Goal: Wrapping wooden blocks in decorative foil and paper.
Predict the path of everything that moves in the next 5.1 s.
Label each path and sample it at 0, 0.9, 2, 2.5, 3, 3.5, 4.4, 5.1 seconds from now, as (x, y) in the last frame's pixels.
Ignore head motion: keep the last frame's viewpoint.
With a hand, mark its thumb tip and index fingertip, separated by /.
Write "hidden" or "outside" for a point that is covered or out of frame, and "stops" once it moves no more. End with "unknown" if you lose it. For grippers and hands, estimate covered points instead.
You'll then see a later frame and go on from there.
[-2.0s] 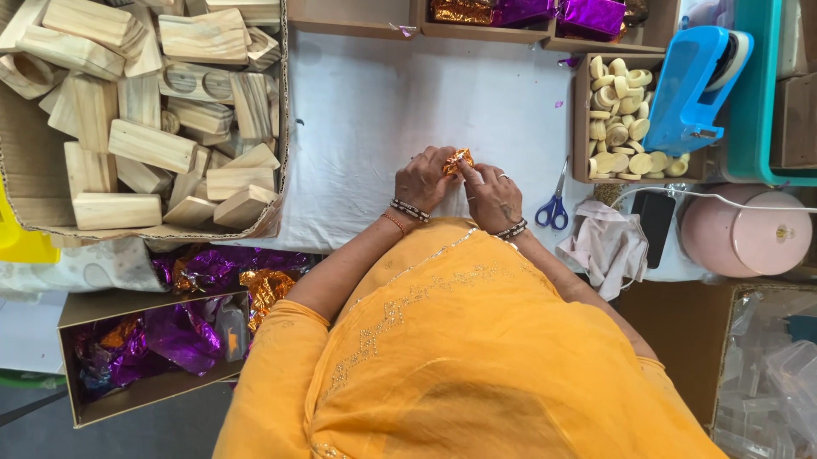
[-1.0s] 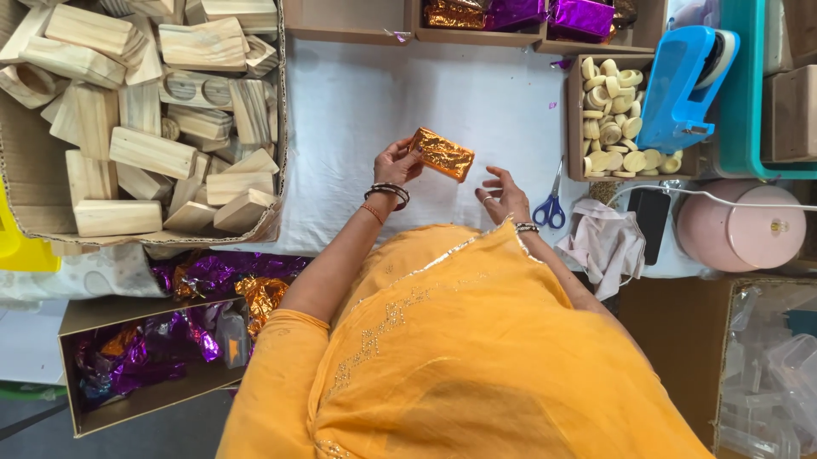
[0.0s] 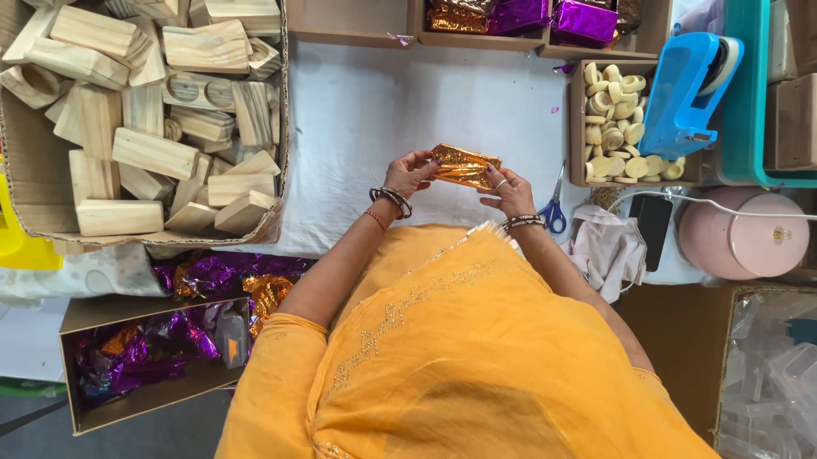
orange foil-wrapped block: (465, 167) (426, 96) outside outside stops
pale pink cloth: (605, 249) (605, 249) (605, 249) (605, 249) (605, 249) (608, 237) (419, 180) (415, 181)
left hand: (437, 161)/(435, 156) (404, 99)/(399, 93) outside (428, 184)/(430, 155) (425, 186)/(426, 158) (422, 187)/(424, 158) (406, 183)/(401, 176) (404, 179)/(386, 179)
right hand: (491, 168)/(484, 172) (477, 183)/(493, 138) (474, 186)/(488, 136) (477, 181)/(487, 132) (522, 205)/(531, 184) (602, 230)/(602, 225) (568, 213)/(571, 205) (597, 224)/(597, 226)

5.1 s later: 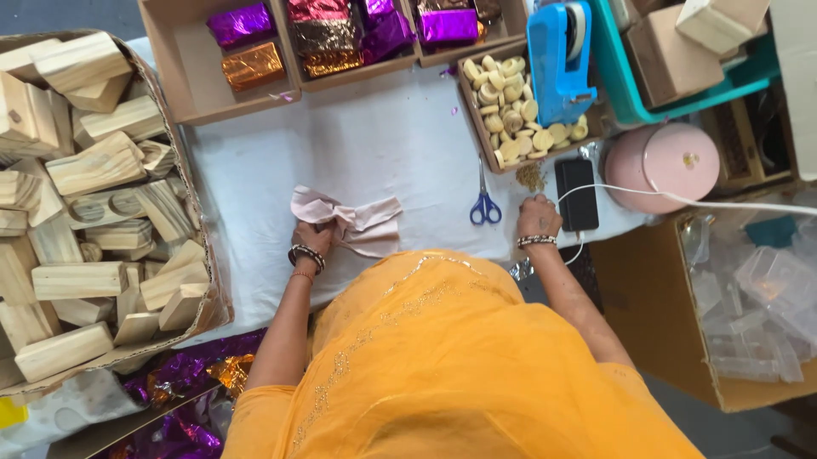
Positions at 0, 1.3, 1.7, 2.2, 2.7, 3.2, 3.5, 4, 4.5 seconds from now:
pale pink cloth: (347, 219) (345, 225) (350, 230) (342, 227) (333, 224) (355, 219) (366, 212) (372, 205) (359, 175)
two-piece wooden block: (96, 166) (96, 166) (96, 166) (96, 166) (96, 166) (96, 166) (96, 166) (102, 155) (251, 171)
left hand: (335, 221)/(320, 225) (331, 226)/(320, 235) (333, 229)/(322, 234) (334, 228)/(324, 237) (325, 223)/(313, 219) (365, 236)/(371, 228) (246, 204)/(242, 182) (141, 170)/(85, 134) (218, 167)/(264, 152)
right hand: (523, 207)/(525, 209) (528, 279)/(520, 285) (496, 276)/(487, 276) (455, 328)/(439, 322) (383, 249)/(366, 226) (351, 229)/(339, 221) (370, 232)/(361, 211) (378, 230)/(367, 206) (346, 180)/(345, 165)

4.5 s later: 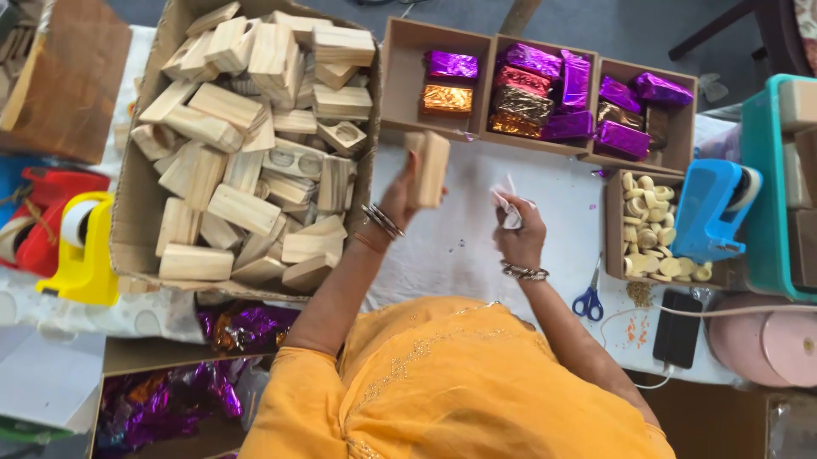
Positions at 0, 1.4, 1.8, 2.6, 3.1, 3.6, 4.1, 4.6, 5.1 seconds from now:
pale pink cloth: (508, 208) (460, 228) (505, 193) (510, 194) (489, 210) (462, 226) (493, 239) (532, 197) (471, 234)
two-piece wooden block: (428, 170) (495, 213) (493, 241) (494, 247) (477, 244) (470, 246) (470, 206) (502, 228) (487, 225)
left hand: (410, 155)/(439, 159) (481, 211)/(502, 213) (488, 222)/(505, 239) (496, 216)/(498, 210) (477, 207)/(495, 212) (484, 214)/(491, 215) (462, 185)/(449, 178) (500, 241)/(492, 213) (474, 204)/(495, 208)
right hand: (500, 208)/(504, 195) (469, 234)/(477, 220) (519, 184)/(506, 189) (530, 179)/(515, 187) (483, 205)/(479, 203) (465, 225)/(463, 218) (502, 213)/(481, 205) (516, 198)/(519, 192) (500, 223)/(484, 213)

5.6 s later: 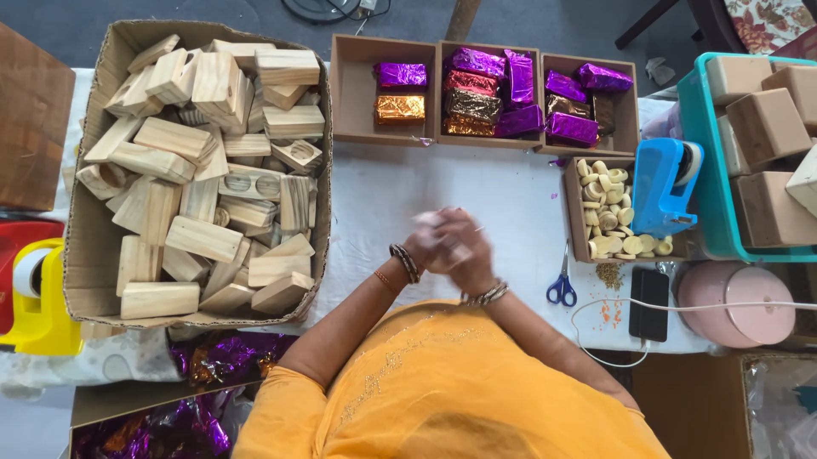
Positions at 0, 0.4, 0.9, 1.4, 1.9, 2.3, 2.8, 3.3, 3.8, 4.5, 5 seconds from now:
pale pink cloth: (437, 231) (474, 199) (486, 198) (434, 225) (485, 203) (467, 212) (462, 229) (475, 198) (443, 200) (454, 207) (460, 230)
two-piece wooden block: (443, 251) (453, 245) (448, 212) (457, 220) (448, 234) (456, 248) (433, 201) (464, 240) (440, 239) (451, 247) (429, 203)
left hand: (441, 217)/(456, 216) (458, 219)/(460, 213) (434, 197)/(411, 194) (445, 210)/(466, 207) (446, 218)/(449, 205) (454, 224)/(459, 222) (431, 194)/(406, 159) (467, 267)/(461, 232) (441, 206)/(457, 204) (451, 217)/(458, 211) (418, 186)/(397, 184)
right hand: (433, 238)/(437, 231) (484, 189)/(474, 198) (479, 193)/(476, 188) (438, 235)/(440, 225) (482, 195)/(481, 198) (465, 205)/(462, 207) (455, 216)/(444, 208) (469, 196)/(473, 192) (435, 225)/(427, 216) (462, 201)/(459, 201) (454, 219)/(448, 212)

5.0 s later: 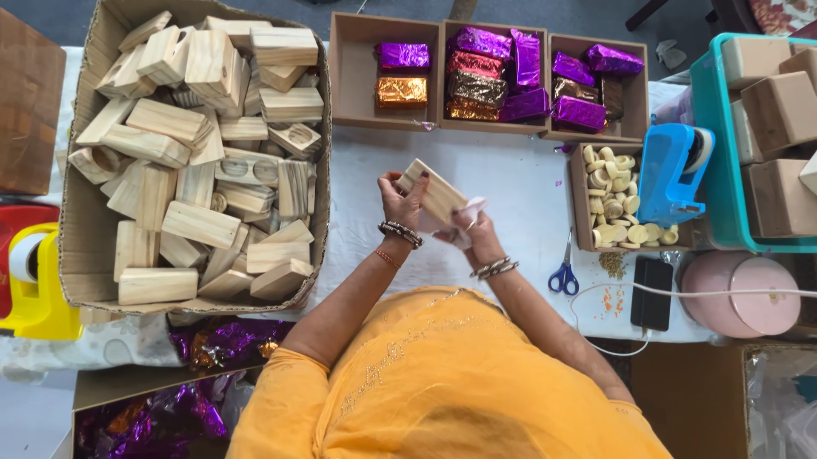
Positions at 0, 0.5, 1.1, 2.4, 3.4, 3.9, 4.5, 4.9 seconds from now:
pale pink cloth: (465, 222) (472, 190) (481, 190) (490, 191) (467, 192) (473, 194) (466, 197) (460, 216)
two-piece wooden block: (433, 194) (454, 226) (453, 231) (459, 216) (451, 231) (459, 234) (455, 235) (442, 200)
left hand: (423, 177)/(400, 175) (458, 203)/(451, 187) (448, 207)/(460, 195) (450, 219)/(442, 205) (444, 208)/(457, 209) (452, 211)/(463, 210) (450, 205)/(462, 207) (445, 199)/(439, 184)
right hand: (459, 211)/(452, 204) (465, 195)/(473, 183) (485, 178)/(484, 185) (488, 184)/(483, 182) (467, 187)/(471, 178) (471, 181)/(473, 180) (461, 196)/(459, 185) (459, 208)/(457, 200)

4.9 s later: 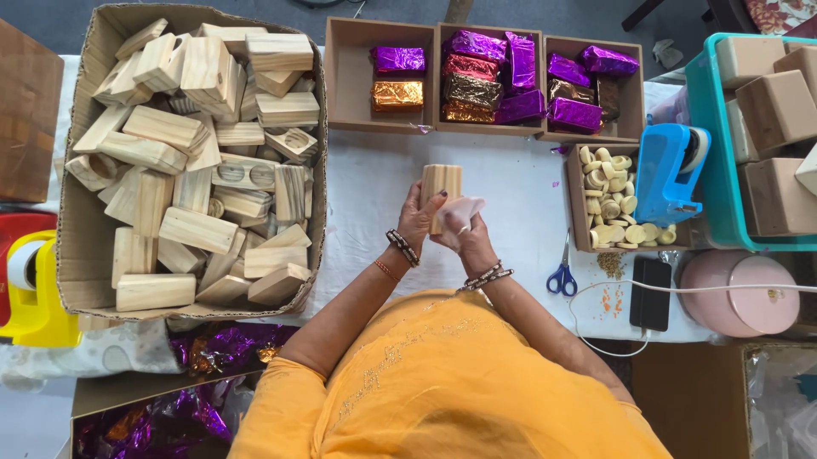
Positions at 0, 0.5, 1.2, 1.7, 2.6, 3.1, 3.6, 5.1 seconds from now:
pale pink cloth: (460, 214) (490, 193) (448, 214) (453, 211) (451, 235) (500, 180) (470, 182) (477, 198)
two-piece wooden block: (442, 198) (452, 189) (434, 214) (436, 215) (427, 193) (461, 220) (451, 233) (424, 190)
left hand: (444, 197)/(438, 181) (447, 201)/(424, 173) (423, 184)/(436, 181) (428, 186)/(439, 185) (417, 170)/(400, 167) (469, 221)/(457, 190) (448, 196)/(455, 191) (407, 173)/(423, 170)
right hand: (458, 206)/(456, 198) (469, 198)/(467, 185) (436, 214)/(439, 184) (446, 212)/(454, 185) (450, 217)/(435, 201) (480, 175)/(478, 165) (461, 180)/(453, 176) (459, 209)/(486, 180)

